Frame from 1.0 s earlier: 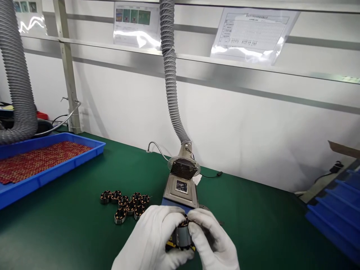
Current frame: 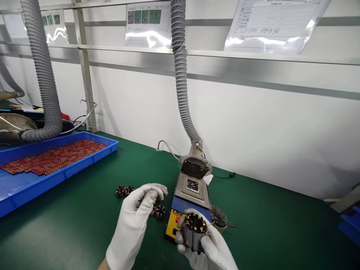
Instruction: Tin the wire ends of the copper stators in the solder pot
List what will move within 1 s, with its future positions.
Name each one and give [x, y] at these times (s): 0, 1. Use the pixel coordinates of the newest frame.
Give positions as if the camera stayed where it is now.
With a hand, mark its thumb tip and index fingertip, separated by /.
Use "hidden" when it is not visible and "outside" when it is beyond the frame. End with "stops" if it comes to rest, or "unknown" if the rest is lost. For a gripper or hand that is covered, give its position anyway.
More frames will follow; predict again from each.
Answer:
left hand: [164, 194]/[170, 200] [195, 235]/[200, 229]

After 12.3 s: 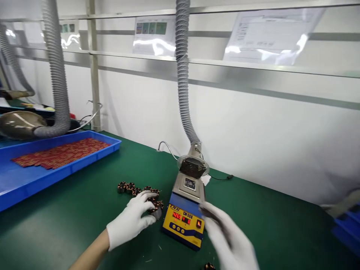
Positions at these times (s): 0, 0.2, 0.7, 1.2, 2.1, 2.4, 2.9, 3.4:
copper-wound stator: [157, 210] [194, 212] [208, 237] [200, 217] [192, 218] [192, 217] [192, 219] [191, 220]
left hand: [148, 214]/[152, 213] [184, 221]/[191, 212] [200, 256]/[207, 225] [200, 231]/[206, 204] [156, 180]/[155, 179] [189, 206]/[189, 207] [181, 197]/[186, 204] [196, 211]/[196, 211]
right hand: [204, 224]/[200, 208] [206, 212]/[197, 195] [238, 220]/[231, 223] [203, 215]/[197, 197] [196, 222]/[190, 201] [196, 218]/[192, 201] [202, 221]/[192, 202] [201, 218]/[190, 204]

